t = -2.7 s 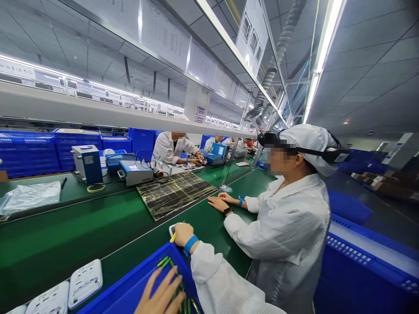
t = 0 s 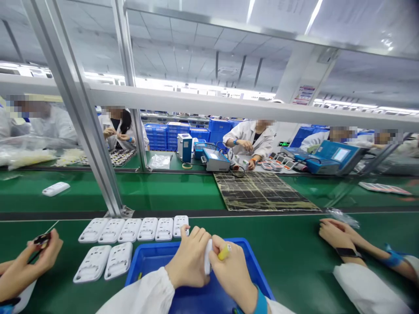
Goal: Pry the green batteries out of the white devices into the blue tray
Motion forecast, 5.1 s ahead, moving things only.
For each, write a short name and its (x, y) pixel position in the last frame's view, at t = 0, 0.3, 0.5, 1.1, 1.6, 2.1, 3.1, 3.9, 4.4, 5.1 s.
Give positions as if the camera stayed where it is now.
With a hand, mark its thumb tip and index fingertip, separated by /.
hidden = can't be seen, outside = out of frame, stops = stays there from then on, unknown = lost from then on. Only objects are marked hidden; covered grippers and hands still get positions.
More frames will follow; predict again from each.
yellow pry tool: (224, 253) (226, 241) (246, 247) (246, 244) (233, 243) (232, 242) (228, 208) (212, 216) (205, 224) (198, 219)
white device with orange buttons: (208, 256) (203, 246) (201, 243) (201, 241) (200, 239) (203, 248) (210, 210) (202, 221) (198, 224) hidden
left hand: (206, 271)/(210, 250) (202, 264)/(203, 239) (202, 261)/(200, 231) (205, 257)/(198, 227) (205, 252)/(198, 228) (204, 261)/(208, 239) (193, 243)/(193, 217) (194, 235)/(195, 218) (200, 261)/(212, 236) (204, 261)/(212, 237)
right hand: (214, 252)/(216, 258) (221, 249)/(223, 252) (224, 245)/(233, 250) (223, 242)/(231, 248) (223, 239)/(231, 245) (221, 236)/(228, 241) (210, 208)/(223, 208) (204, 215)/(207, 218) (201, 227)/(206, 223) (199, 221)/(199, 215)

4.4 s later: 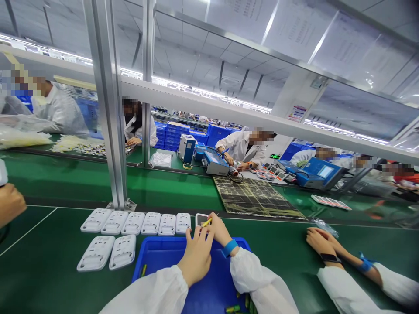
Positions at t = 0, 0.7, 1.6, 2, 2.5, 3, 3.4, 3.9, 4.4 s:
yellow pry tool: (207, 222) (200, 217) (202, 220) (200, 224) (202, 221) (215, 218) (188, 220) (210, 217) (232, 215)
white device with orange buttons: (202, 221) hidden (196, 224) (185, 226) (185, 226) (185, 226) (172, 225) (145, 226) (145, 226)
white device: (183, 223) (183, 223) (183, 223) (183, 223) (183, 223) (183, 223) (157, 223) (129, 222) (129, 222)
left hand: (204, 255)/(216, 233) (209, 255)/(216, 233) (224, 281)/(235, 260) (227, 282)/(238, 260) (225, 278)/(238, 259) (233, 281)/(247, 264) (230, 280)/(241, 266) (227, 277)/(238, 264) (234, 281)/(242, 272)
right hand: (203, 225)/(208, 221) (201, 219)/(201, 213) (198, 221)/(202, 219) (192, 223)/(198, 222) (193, 219)/(199, 220) (203, 215)/(208, 219) (178, 221)/(184, 220) (163, 215)/(166, 218) (220, 210)/(221, 211)

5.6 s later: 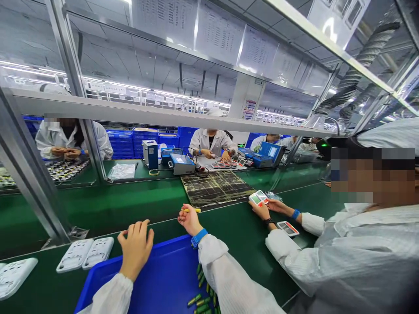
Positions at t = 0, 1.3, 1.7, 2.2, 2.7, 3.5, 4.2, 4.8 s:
yellow pry tool: (192, 210) (181, 212) (182, 214) (192, 212) (194, 214) (185, 218) (199, 217) (165, 226)
white device with orange buttons: hidden hidden hidden hidden hidden (215, 222) (198, 223) (168, 232)
white device with orange buttons: hidden hidden hidden hidden hidden (222, 214) (211, 215) (186, 222)
left hand: (150, 229)/(150, 222) (145, 233)/(151, 229) (162, 232)/(168, 231) (161, 228)/(166, 229) (161, 227)/(165, 230) (150, 222)/(153, 224) (153, 228)/(158, 231) (143, 222)/(147, 224)
right hand: (185, 205)/(184, 209) (171, 211)/(172, 215) (171, 211)/(174, 216) (182, 206)/(183, 213) (182, 209)/(182, 213) (174, 218)/(176, 220) (193, 221)/(199, 216) (161, 234)/(165, 220)

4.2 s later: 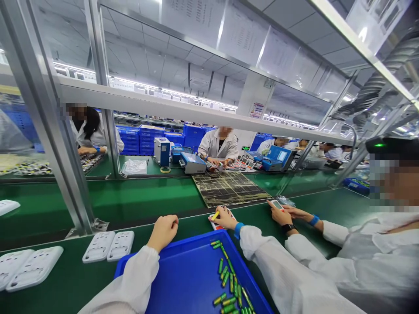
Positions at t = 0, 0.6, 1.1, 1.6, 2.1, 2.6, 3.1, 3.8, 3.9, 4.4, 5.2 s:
yellow pry tool: (215, 215) (183, 223) (202, 203) (206, 214) (209, 220) (210, 222) (206, 235) (220, 221) (221, 221) (215, 220) (211, 218)
white device with orange buttons: (216, 222) (190, 228) (188, 210) (188, 221) (190, 230) (190, 230) (191, 237) (191, 230) (191, 229) (190, 229) (161, 230)
white device with orange buttons: (228, 215) (206, 219) (204, 216) stops
green battery: hidden hidden hidden (192, 217) (195, 228) (194, 227) (199, 235) (208, 247) (208, 247) hidden hidden
green battery: hidden hidden hidden (188, 229) (191, 242) (190, 242) (191, 242) (192, 242) (192, 241) (192, 240) hidden
left hand: (174, 223)/(178, 227) (164, 217)/(168, 219) (180, 218)/(170, 201) unknown
right hand: (210, 220)/(215, 215) (180, 230)/(183, 217) (187, 207)/(190, 207) (195, 211)/(192, 214) (192, 223)/(199, 223) (191, 226)/(199, 227) (196, 235)/(200, 238) (205, 225)/(212, 228) (205, 224)/(212, 227) (205, 223)/(211, 226) (203, 207)/(203, 213)

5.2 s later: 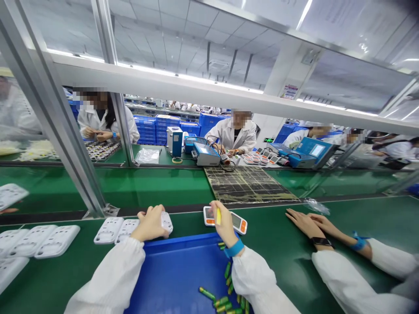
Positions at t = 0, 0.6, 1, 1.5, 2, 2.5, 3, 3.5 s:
yellow pry tool: (219, 216) (204, 214) (219, 216) (231, 214) (223, 223) (213, 235) (225, 222) (218, 220)
white device with orange buttons: (164, 223) (155, 225) (149, 227) stops
white device with orange buttons: (210, 215) (200, 216) (195, 218) (191, 219) (193, 222) (191, 227) (189, 224) hidden
green battery: hidden hidden (197, 222) (195, 225) (198, 229) (194, 241) (191, 254) (191, 254)
green battery: hidden hidden (198, 227) (196, 230) (198, 233) (195, 236) (191, 238) hidden
left hand: (166, 232)/(165, 214) (160, 231)/(161, 207) (202, 238)/(187, 203) (193, 236)/(188, 207) (191, 240)/(192, 211) (188, 244)/(190, 219) (183, 244)/(189, 213) unknown
right hand: (211, 204)/(210, 210) (198, 216)/(202, 212) (204, 210)/(195, 211) (216, 203)/(211, 212) (204, 214)/(206, 231) (199, 226)/(206, 242) (206, 216)/(208, 231) (206, 214)/(209, 228)

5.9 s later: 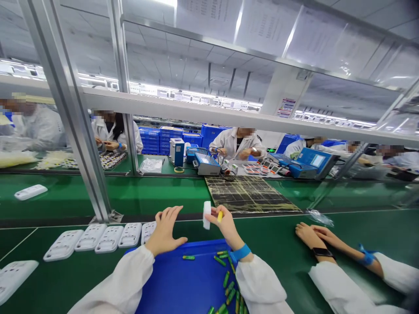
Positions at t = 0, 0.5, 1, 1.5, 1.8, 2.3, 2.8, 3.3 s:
yellow pry tool: (220, 215) (214, 226) (212, 223) (214, 232) (213, 232) (211, 235) (211, 240) (206, 240)
white device with orange buttons: (207, 215) (191, 229) (189, 230) (189, 237) (189, 237) (188, 238) (193, 251) (195, 260)
left hand: (183, 237)/(182, 208) (195, 258)/(190, 215) (194, 250)/(189, 219) (189, 253)/(191, 226) (189, 253)/(191, 227) (187, 254)/(190, 230) (190, 266)/(197, 245) (192, 271)/(200, 251)
right hand: (207, 215)/(213, 215) (198, 218)/(188, 219) (200, 215)/(192, 222) (198, 224)/(201, 238) (198, 224)/(201, 239) (194, 228)/(198, 242) (196, 238)/(204, 252) (196, 243)/(203, 253)

